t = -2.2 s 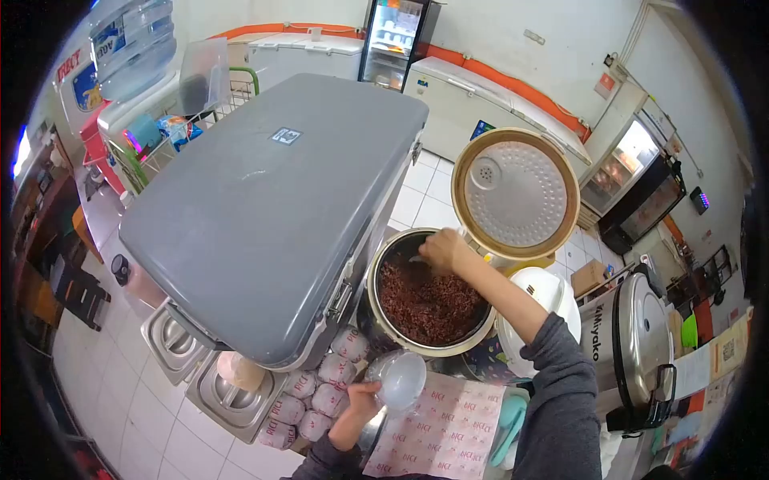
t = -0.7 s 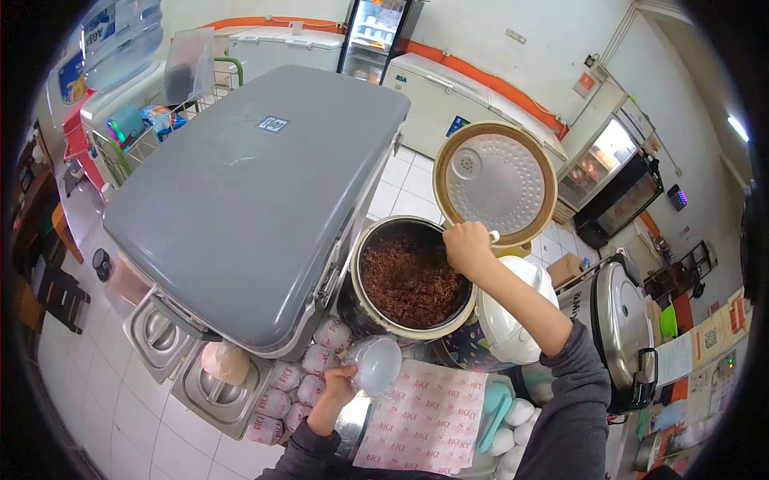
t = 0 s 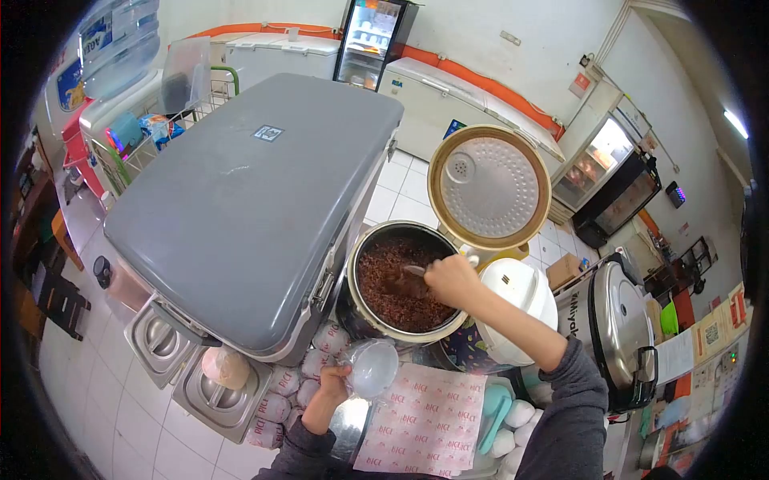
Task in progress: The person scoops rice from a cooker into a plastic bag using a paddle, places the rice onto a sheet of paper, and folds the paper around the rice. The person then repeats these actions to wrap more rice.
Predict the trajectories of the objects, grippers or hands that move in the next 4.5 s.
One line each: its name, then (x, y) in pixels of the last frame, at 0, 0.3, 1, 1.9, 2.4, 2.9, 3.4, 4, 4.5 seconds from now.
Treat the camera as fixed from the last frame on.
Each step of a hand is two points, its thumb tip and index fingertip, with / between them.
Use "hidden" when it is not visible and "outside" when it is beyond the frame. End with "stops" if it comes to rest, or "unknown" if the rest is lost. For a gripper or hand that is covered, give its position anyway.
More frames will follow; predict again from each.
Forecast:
white rice paddle: (417, 271) (415, 255) (413, 258) (425, 261) (430, 283) (406, 242) (401, 265) (405, 244) (399, 240)
right hand: (438, 283)/(439, 283) (433, 265)/(435, 266) (423, 261)/(425, 260) (433, 260)/(435, 259) (425, 277)/(427, 274) (425, 246)/(429, 248) (422, 277)/(423, 275) (422, 252)/(424, 245) (417, 248)/(419, 251)

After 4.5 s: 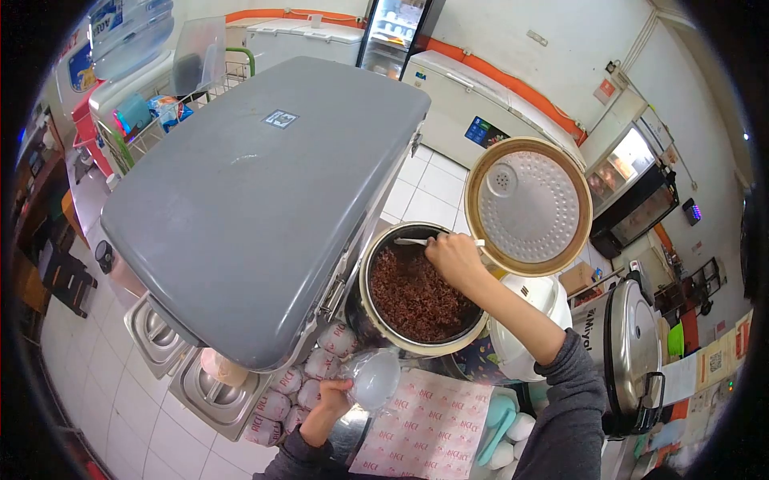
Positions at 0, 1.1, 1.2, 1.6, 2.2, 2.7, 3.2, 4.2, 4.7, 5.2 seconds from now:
white rice paddle: (418, 242) (437, 266) (431, 275) (435, 285) (469, 256) (480, 246) (464, 275) (477, 254) (433, 297) (447, 276)
small bowl covered in a plastic bag: (373, 379) (372, 374) (371, 373) (372, 373) (391, 326) (443, 292) (434, 292) (413, 293) (420, 298) (387, 325)
portion of red rice: hidden hidden hidden (416, 296) (451, 270) (474, 264) (454, 301) (453, 295) (466, 303) (429, 349)
left hand: (345, 380)/(362, 368) (343, 374)/(360, 357) (344, 372)/(360, 353) (342, 369)/(359, 354) (378, 328)/(389, 314) (431, 265)/(450, 259) (418, 265)/(439, 259) (389, 276)/(421, 259) (403, 279)/(434, 271) (361, 317)/(398, 303)
right hand: (437, 253)/(439, 255) (451, 261)/(448, 262) (441, 269)/(439, 269) (442, 286)/(425, 284) (479, 266)/(473, 268) (503, 254)/(504, 252) (503, 323)/(497, 291) (509, 279)/(502, 280) (476, 307)/(475, 327) (487, 281)/(486, 294)

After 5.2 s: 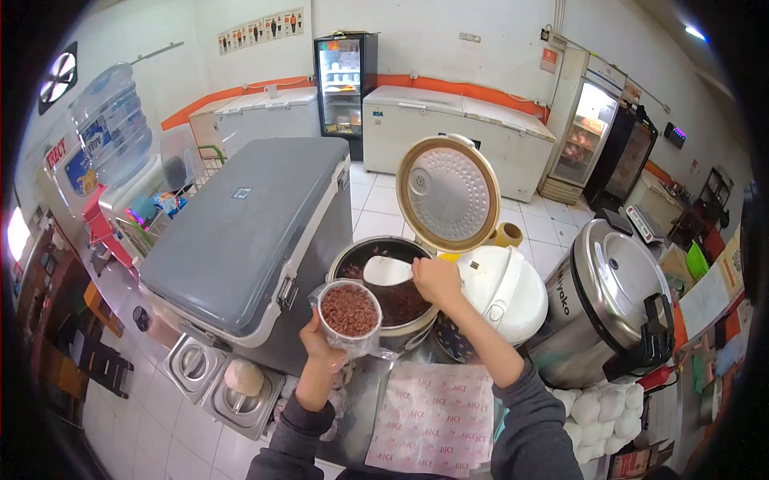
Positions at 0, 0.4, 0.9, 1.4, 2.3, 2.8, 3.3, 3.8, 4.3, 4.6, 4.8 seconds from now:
white rice paddle: (396, 271) (397, 287) stops
small bowl covered in a plastic bag: (350, 317) (404, 396) (429, 405) (379, 372) (370, 375) stops
portion of red rice: (348, 310) (400, 360) (456, 408) (456, 408) (456, 408) hidden hidden hidden hidden hidden hidden
left hand: (314, 306)/(341, 292) (417, 409)/(409, 377) (442, 417)/(439, 388) (404, 393)/(402, 362) (433, 459)/(438, 436) (439, 446)/(440, 417) (439, 446)/(441, 417) (435, 443)/(436, 420) (419, 421)/(433, 400) (421, 430)/(434, 416) (419, 433)/(429, 422)
right hand: (416, 262)/(424, 274) (451, 333)/(446, 318) (450, 474)/(449, 468) (456, 460)/(458, 457) (464, 413)/(467, 411) (451, 382)/(451, 374) (457, 391)/(456, 389) (446, 412)/(444, 409) (441, 427)/(441, 424) (436, 432)/(438, 421) (437, 437)/(440, 423)

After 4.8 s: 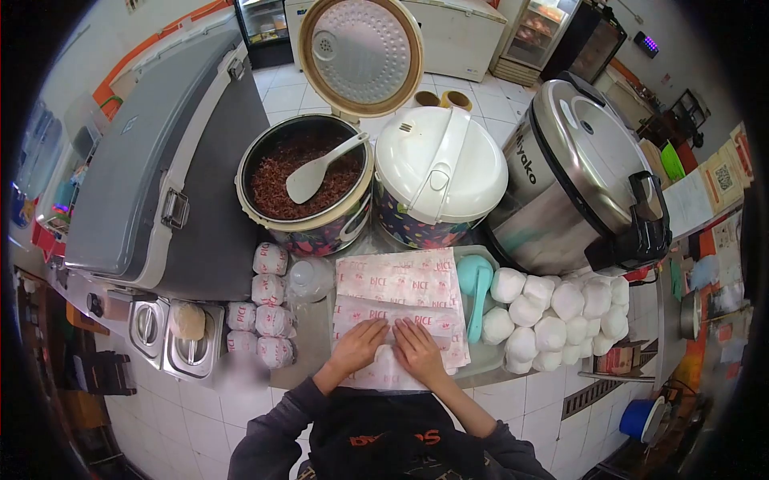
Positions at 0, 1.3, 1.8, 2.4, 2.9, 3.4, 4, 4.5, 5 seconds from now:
white rice paddle: (317, 172) (317, 172) (317, 172) (317, 172) (317, 172) (317, 172) (308, 150) (329, 148) (322, 174)
wrapping paper printed with RICE: (393, 324) (392, 318) (386, 315) (326, 346) (281, 383) (273, 380) stops
left hand: (378, 343)/(385, 327) (366, 320)/(367, 316) (370, 339)/(373, 324) (323, 357)/(312, 339) (283, 388)/(270, 391) (277, 395)/(266, 395) (325, 290)/(306, 258) (288, 277)/(300, 265) (282, 283)/(302, 265)
right hand: (398, 346)/(397, 328) (417, 327)/(418, 319) (387, 334)/(405, 309) (332, 357)/(328, 327) (294, 395)/(276, 375) (280, 246)/(271, 239) (326, 127)/(326, 129) (331, 133)/(332, 133) (318, 168)/(316, 170)

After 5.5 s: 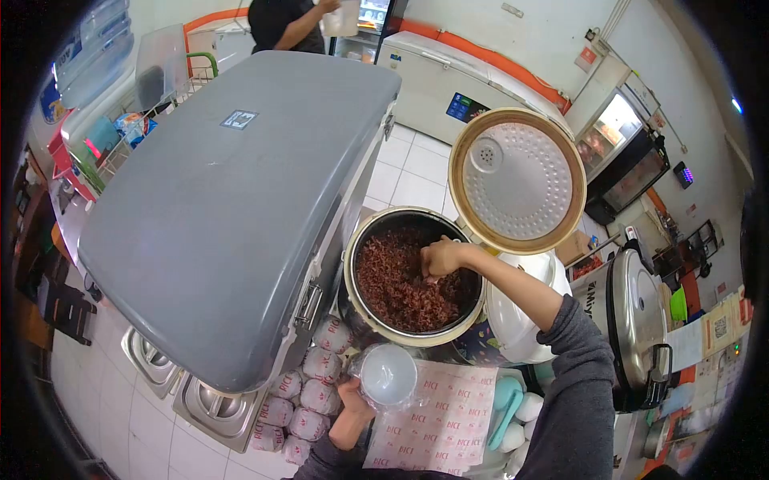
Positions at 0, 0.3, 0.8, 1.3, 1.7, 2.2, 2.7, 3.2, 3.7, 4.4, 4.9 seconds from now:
white rice paddle: (430, 275) (444, 273) (448, 222) (455, 241) (448, 226) (416, 280) (445, 254) (436, 281) (458, 233) (427, 278) (428, 273)
small bowl covered in a plastic bag: (388, 376) (382, 384) (411, 280) (421, 274) (388, 308) (337, 369) (384, 320) (411, 280) (388, 278) (386, 290) (401, 285)
portion of red rice: hidden (429, 294) (438, 242) (428, 263) (393, 307) (339, 371) (390, 321) (414, 278) (396, 276) (387, 293) (413, 296)
left hand: (355, 378)/(375, 361) (342, 384)/(370, 368) (374, 260)/(407, 246) (388, 258)/(423, 246) (353, 305)/(386, 282) (297, 368)/(328, 348) (353, 317)/(385, 301) (391, 265)/(418, 254) (354, 274)/(388, 258) (360, 287)/(394, 270) (380, 276)/(408, 262)
right hand: (430, 282)/(429, 281) (442, 277)/(439, 275) (472, 213)/(475, 213) (513, 258)/(516, 250) (483, 230)/(480, 231) (423, 277)/(421, 278) (469, 251)/(466, 250) (474, 338)/(473, 307) (492, 264)/(487, 257) (469, 272)/(475, 296) (478, 269)/(485, 287)

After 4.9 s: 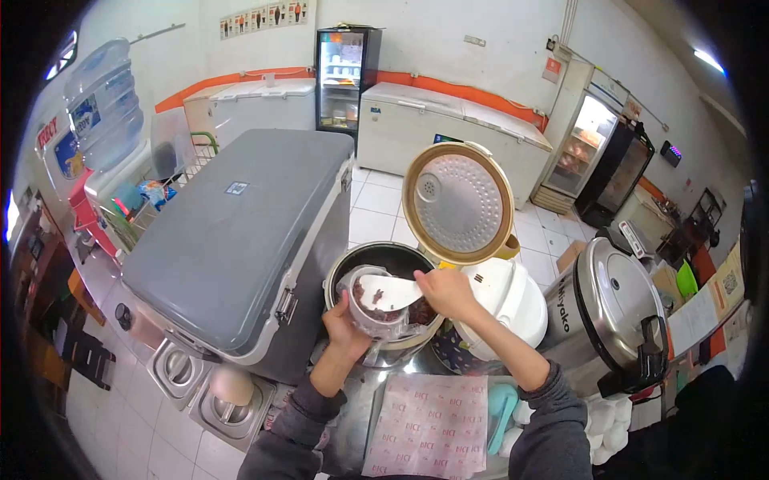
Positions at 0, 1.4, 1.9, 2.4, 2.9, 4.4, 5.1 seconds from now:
portion of red rice: (376, 306) (435, 424) hidden hidden hidden hidden hidden
left hand: (341, 288)/(364, 278) (408, 326)/(404, 291) (447, 467)/(453, 446) (448, 440)/(446, 414) (446, 434)/(443, 413) (416, 441)/(422, 428) (418, 405)/(418, 395)
right hand: (417, 276)/(432, 291) (448, 477)/(449, 475) (464, 416)/(468, 415) (457, 393)/(456, 386) (449, 396)/(450, 387) (448, 445)/(451, 435) (458, 420)/(463, 412)

